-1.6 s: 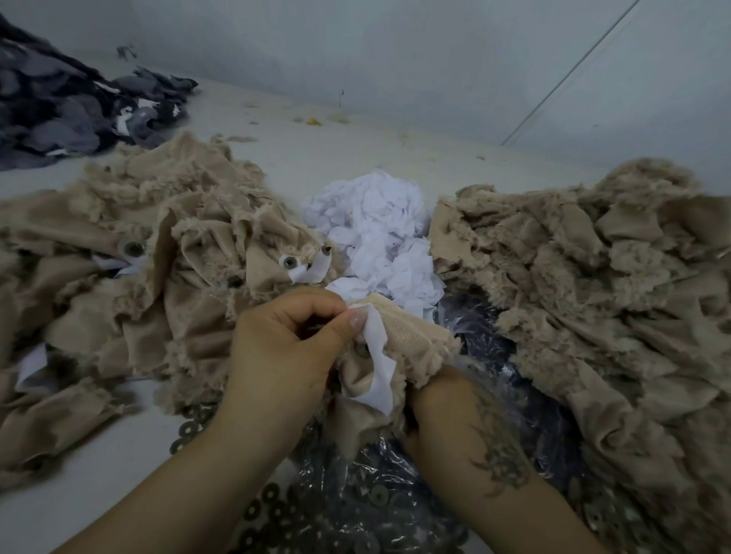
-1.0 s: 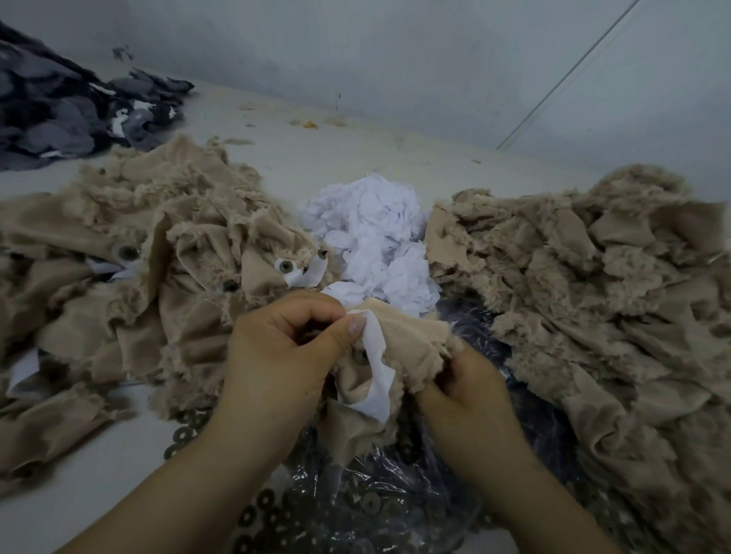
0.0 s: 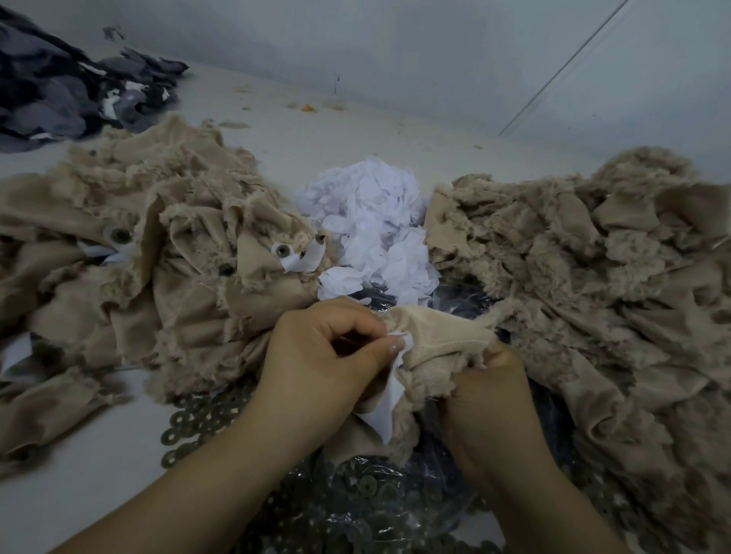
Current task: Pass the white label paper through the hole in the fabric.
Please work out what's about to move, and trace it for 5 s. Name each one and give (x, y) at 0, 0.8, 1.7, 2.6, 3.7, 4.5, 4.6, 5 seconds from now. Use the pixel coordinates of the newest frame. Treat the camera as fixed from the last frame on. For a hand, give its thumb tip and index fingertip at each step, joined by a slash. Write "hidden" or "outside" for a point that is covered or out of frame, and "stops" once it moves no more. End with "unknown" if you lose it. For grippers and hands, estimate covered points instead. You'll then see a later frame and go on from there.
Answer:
beige furry fabric piece: (413, 368) (412, 380) (424, 381) (421, 380) (424, 375) (424, 380) (424, 380) (414, 381)
white label strip: (392, 391) (397, 399) (409, 398) (394, 390) (408, 402) (402, 398) (401, 398) (391, 401)
left hand: (408, 336)/(393, 354) (394, 346)/(396, 354) (398, 343)/(407, 331) (401, 343)/(401, 335) (411, 359)/(420, 343) (401, 340)/(403, 349) (399, 342)/(407, 350) (384, 341)/(398, 348)
right hand: (405, 357)/(401, 352) (413, 340)/(404, 326) (414, 333)/(404, 334) (408, 343)/(399, 328) (411, 339)/(404, 330) (410, 338)/(406, 334) (410, 338)/(406, 334) (395, 347)/(393, 334)

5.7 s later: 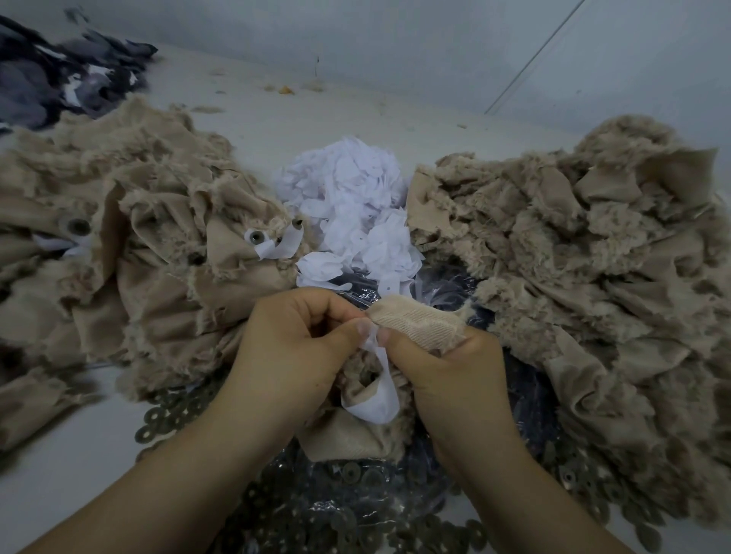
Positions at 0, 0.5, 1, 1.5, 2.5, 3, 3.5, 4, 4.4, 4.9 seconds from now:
beige furry fabric piece: (391, 371) (388, 374) (396, 374) (395, 377) (364, 383) (357, 387) (353, 389) (370, 392) (364, 400) (356, 402)
white label strip: (382, 383) (373, 388) (382, 385) (381, 385) (373, 384) (363, 393) (358, 398) (350, 421) (350, 425) (344, 428)
left hand: (364, 323)/(371, 325) (366, 320)/(372, 327) (378, 329)/(379, 331) (368, 322)/(365, 338) (274, 408)/(265, 403) (242, 419)/(250, 413) (232, 394)/(242, 397) (328, 359)/(339, 350) (335, 371)/(336, 353) (333, 372)/(332, 353)
right hand: (384, 330)/(385, 334) (374, 331)/(377, 331) (384, 334)/(382, 316) (387, 334)/(390, 339) (368, 333)/(372, 336) (354, 342)/(359, 341) (350, 349)/(354, 352) (346, 352)/(348, 368) (345, 356)/(344, 365) (337, 359)/(337, 356)

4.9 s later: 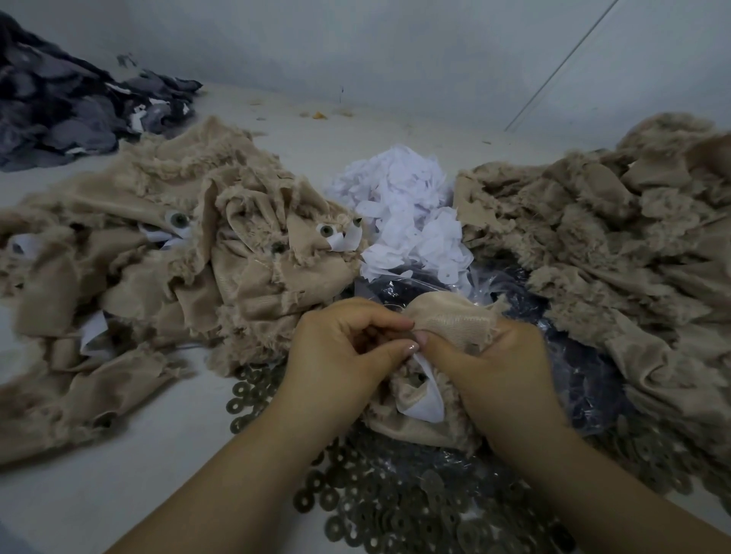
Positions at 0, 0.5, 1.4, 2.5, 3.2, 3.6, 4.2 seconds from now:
beige furry fabric piece: (440, 368) (440, 368) (442, 368) (440, 367) (432, 355) (421, 357) (407, 356)
white label strip: (429, 392) (429, 396) (448, 392) (414, 385) (406, 358) (406, 357) (410, 324)
dark round washer: hidden hidden hidden (413, 328) (397, 314) (391, 308) (405, 284)
left hand: (414, 343)/(417, 320) (405, 333)/(409, 320) (422, 332)/(424, 317) (406, 304)/(405, 340) (385, 293)/(378, 338) (374, 285)/(372, 333) (369, 273)/(385, 299)
right hand: (416, 332)/(420, 326) (422, 328)/(424, 336) (427, 324)/(413, 320) (423, 320)/(413, 311) (393, 351)/(399, 317) (401, 329)/(402, 326) (393, 334)/(394, 312)

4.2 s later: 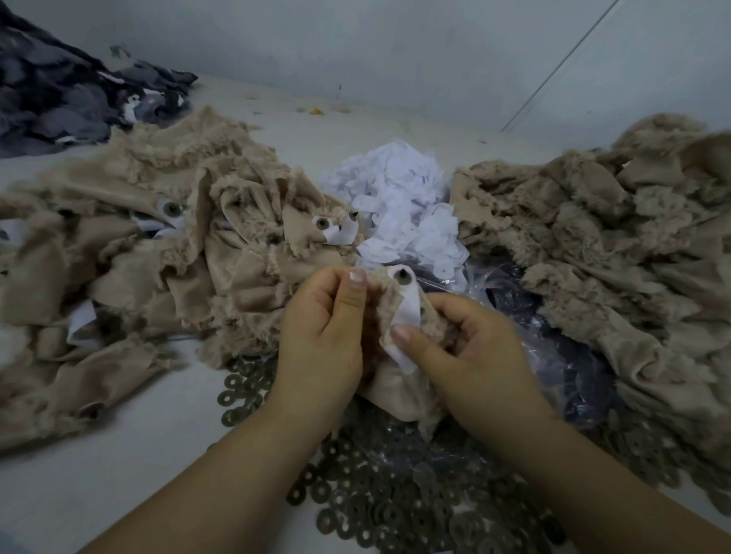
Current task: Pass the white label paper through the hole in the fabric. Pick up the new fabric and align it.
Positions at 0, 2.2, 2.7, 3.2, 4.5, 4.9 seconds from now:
beige furry fabric piece: (402, 348) (329, 238) stops
white label strip: (405, 316) (362, 265) stops
dark round washer: (402, 276) (362, 257) stops
beige furry fabric piece: hidden hidden hidden (573, 230) (488, 276) (491, 281)
left hand: (366, 263)/(381, 291) (463, 354)/(452, 361) (481, 344)/(464, 349) (493, 333)/(484, 333) unknown

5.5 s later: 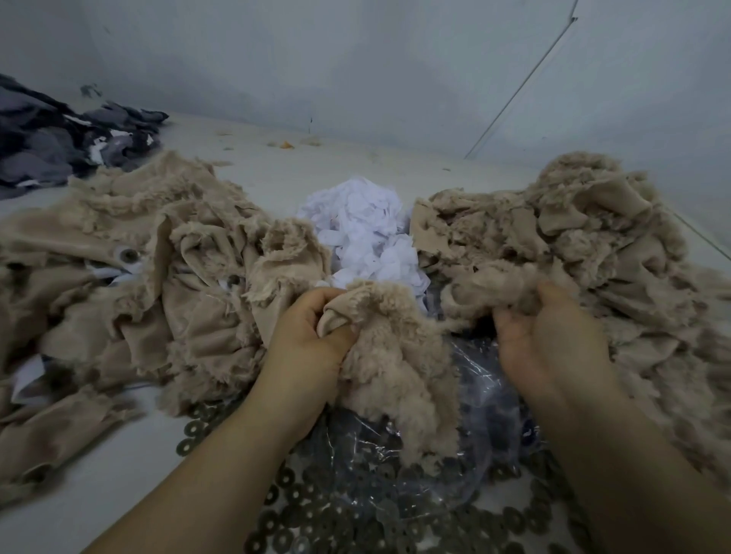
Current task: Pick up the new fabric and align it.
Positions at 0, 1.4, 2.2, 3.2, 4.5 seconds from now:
beige furry fabric piece: (394, 360) (394, 376) (382, 373) (374, 396) (385, 394)
beige furry fabric piece: (493, 291) (497, 321) stops
left hand: (361, 317)/(369, 304) (364, 306)/(373, 310) (378, 316)/(375, 327) (377, 305)/(360, 350) (361, 302)/(346, 346)
right hand: (537, 274)/(506, 275) (402, 312)/(368, 313) (413, 309)/(374, 319) (384, 339)/(367, 322) (409, 304)/(365, 322)

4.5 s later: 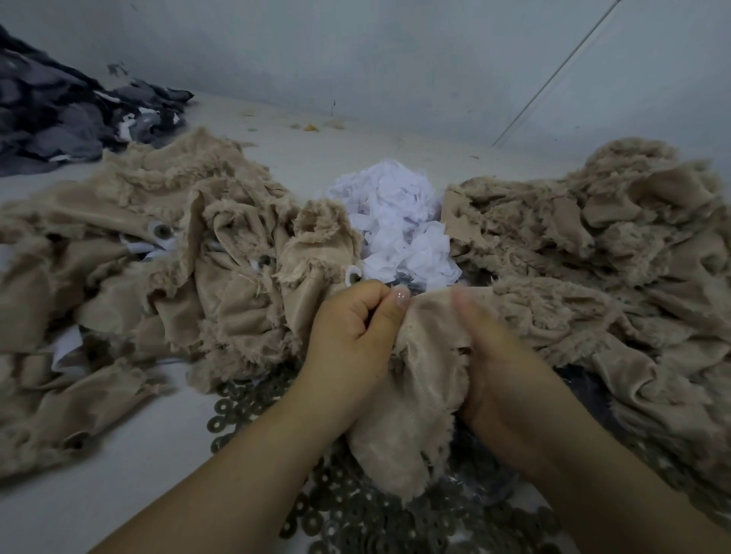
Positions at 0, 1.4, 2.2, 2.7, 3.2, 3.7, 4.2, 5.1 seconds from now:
beige furry fabric piece: (420, 383) (443, 386) (427, 379) (430, 367) (439, 370) (450, 375) (444, 369) (428, 387)
left hand: (398, 287)/(381, 332) (424, 305)/(409, 348) (404, 281)/(405, 325) (405, 295)/(414, 328) (422, 295)/(412, 338) (424, 300)/(431, 333) (426, 321)/(416, 349) (434, 310)/(405, 346)
right hand: (451, 292)/(399, 309) (437, 317)/(390, 323) (403, 337)/(378, 329) (440, 317)/(407, 309) (421, 320)/(394, 310) (433, 316)/(385, 319) (464, 289)/(402, 308) (430, 319)/(404, 311)

